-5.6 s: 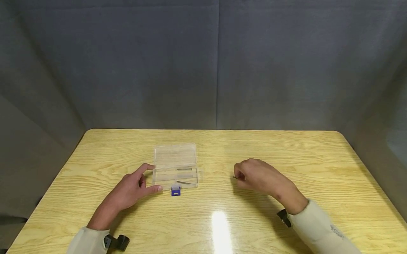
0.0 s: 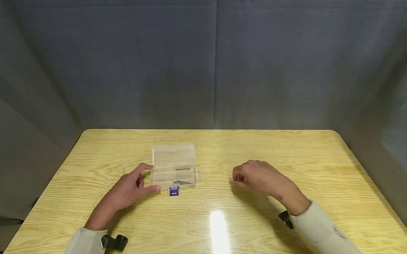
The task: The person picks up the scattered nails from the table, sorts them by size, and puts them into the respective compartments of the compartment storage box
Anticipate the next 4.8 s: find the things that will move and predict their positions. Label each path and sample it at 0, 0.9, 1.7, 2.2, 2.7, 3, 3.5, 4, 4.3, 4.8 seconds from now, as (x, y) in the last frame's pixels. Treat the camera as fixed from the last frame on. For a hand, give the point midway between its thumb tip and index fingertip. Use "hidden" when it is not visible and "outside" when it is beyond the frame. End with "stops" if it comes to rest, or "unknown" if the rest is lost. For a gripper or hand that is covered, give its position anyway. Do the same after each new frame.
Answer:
right hand: (236, 180) (273, 181) (278, 187) (276, 186) (276, 185) (276, 185) (275, 187) (276, 186) (275, 182) (254, 179)

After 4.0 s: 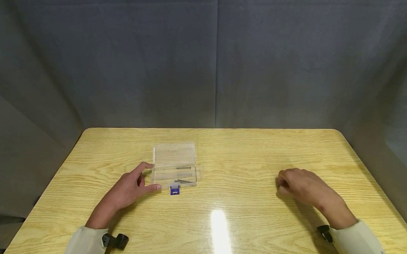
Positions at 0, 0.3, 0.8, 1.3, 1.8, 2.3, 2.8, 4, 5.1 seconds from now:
small thin nail: hidden hidden hidden hidden hidden (196, 180) (183, 178) hidden (166, 182)
right hand: (277, 185) (277, 181) (255, 178) (237, 179) (219, 175) (202, 176) (189, 175) (168, 173) (193, 172)

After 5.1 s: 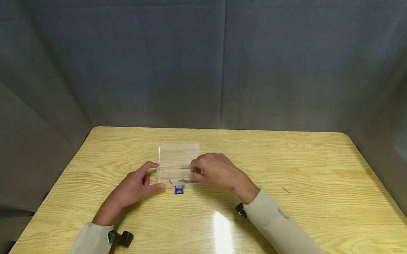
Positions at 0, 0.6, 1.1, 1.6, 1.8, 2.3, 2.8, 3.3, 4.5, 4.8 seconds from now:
right hand: (197, 172) (221, 170) (243, 173) (260, 176) (267, 178) (277, 182) (279, 187) (280, 186) (276, 187) (271, 187)

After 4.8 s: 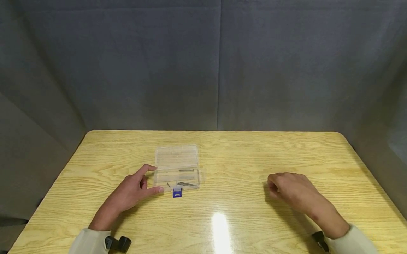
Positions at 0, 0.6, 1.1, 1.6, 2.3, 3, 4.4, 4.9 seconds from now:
right hand: (270, 187) (251, 185) (233, 179) (226, 178) (210, 179) (190, 177) (171, 177) (188, 174)

